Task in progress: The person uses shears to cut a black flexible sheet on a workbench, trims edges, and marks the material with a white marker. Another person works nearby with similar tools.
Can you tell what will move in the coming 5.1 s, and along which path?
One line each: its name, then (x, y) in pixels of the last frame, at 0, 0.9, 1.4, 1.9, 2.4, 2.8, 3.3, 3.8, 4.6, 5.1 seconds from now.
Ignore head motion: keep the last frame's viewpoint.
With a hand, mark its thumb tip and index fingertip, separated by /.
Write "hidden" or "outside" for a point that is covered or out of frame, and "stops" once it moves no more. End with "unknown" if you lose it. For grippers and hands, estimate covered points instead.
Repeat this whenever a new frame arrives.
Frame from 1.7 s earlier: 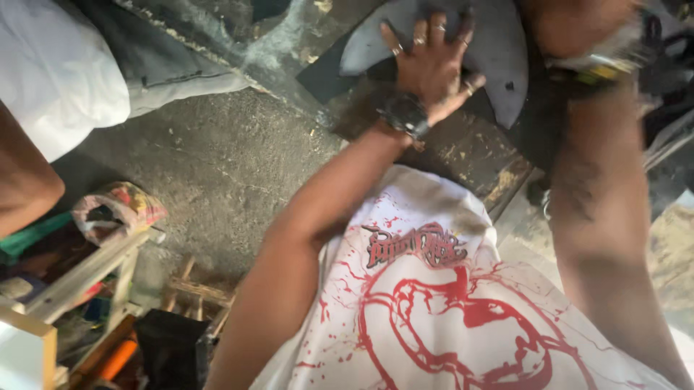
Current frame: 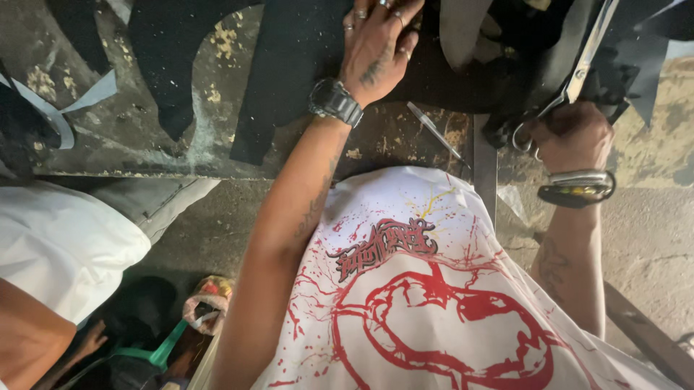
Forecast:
large metal shears: (575, 81) (576, 89) (526, 151) (478, 155) (467, 126) (420, 79) (375, 86) (356, 76) (368, 76) (383, 76)
black flexible sheet: (336, 60) (339, 57) (347, 62) (344, 62) (346, 47) (359, 18) (328, 10) (312, 2) (313, 7) (316, 11)
left hand: (421, 27)/outside (372, 101)/(370, 92) (377, 108)/(374, 99) (379, 107)/(376, 99) (374, 60)/(400, 36) outside (312, 15)/outside (314, 29)/outside (323, 38)/outside (328, 47)/(285, 2)
right hand: (540, 125)/(557, 123) (548, 130)/(552, 130) (516, 194)/(511, 191) (509, 177)/(480, 187) (474, 174)/(461, 170) (424, 148)/(412, 133) (386, 162)/(375, 134) (361, 159)/(365, 135) (367, 144)/(382, 137) (384, 142)/(399, 131)

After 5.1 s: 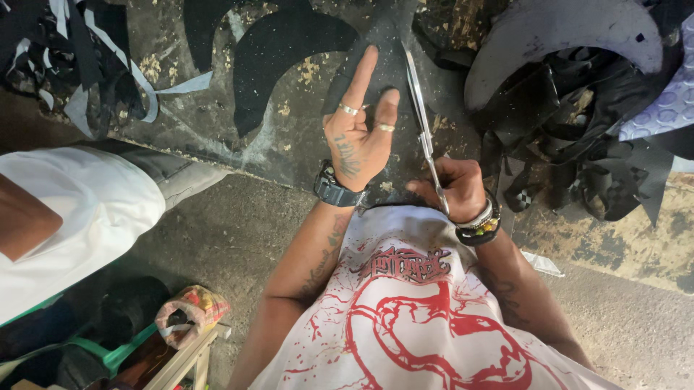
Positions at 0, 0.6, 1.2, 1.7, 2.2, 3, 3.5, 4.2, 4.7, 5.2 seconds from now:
large metal shears: (424, 132) (429, 126) (434, 126) (441, 117) (449, 107) (427, 132) (451, 129) (446, 139) (448, 136) (453, 137)
black flexible sheet: (388, 67) (383, 59) (382, 57) (385, 65) (396, 75) (380, 87) (395, 85) (357, 63) (365, 70) (379, 75)
left hand: (391, 95)/(368, 55) (397, 97)/(348, 56) (399, 116)/(352, 60) (400, 120)/(360, 65) (403, 140)/(375, 78) (316, 90)/(371, 74) (345, 76)/(374, 57) (336, 85)/(348, 62) (345, 89)/(346, 66) (359, 109)/(358, 76)
right hand: (412, 188)/(426, 182) (409, 185)/(427, 180) (412, 183)/(427, 180) (414, 174)/(434, 176) (419, 170)/(433, 162) (417, 182)/(434, 181) (427, 182)/(437, 182) (420, 191)/(435, 191) stops

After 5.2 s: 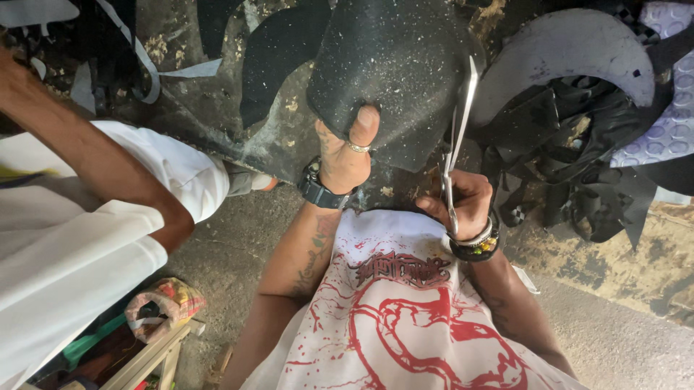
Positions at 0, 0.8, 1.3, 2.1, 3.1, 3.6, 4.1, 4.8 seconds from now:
large metal shears: (454, 149) (458, 153) (469, 154) (470, 167) (477, 153) (477, 162) (476, 158) (471, 173)
black flexible sheet: (393, 81) (404, 91) (415, 98) (398, 79) (407, 89) (405, 85) (416, 92) (421, 96)
left hand: (370, 112)/(372, 80) (376, 118)/(382, 101) (385, 139)/(390, 118) (355, 116)/(377, 83) (397, 123)/(368, 65) (393, 129)/(382, 70) (395, 139)/(399, 86) (392, 143)/(405, 89)
right hand: (418, 199)/(435, 198) (425, 198)/(442, 202) (435, 202)/(452, 199) (441, 203)/(454, 204) (441, 211)/(450, 194) (446, 198)/(459, 197) (443, 204)/(459, 193) (437, 207)/(450, 195)

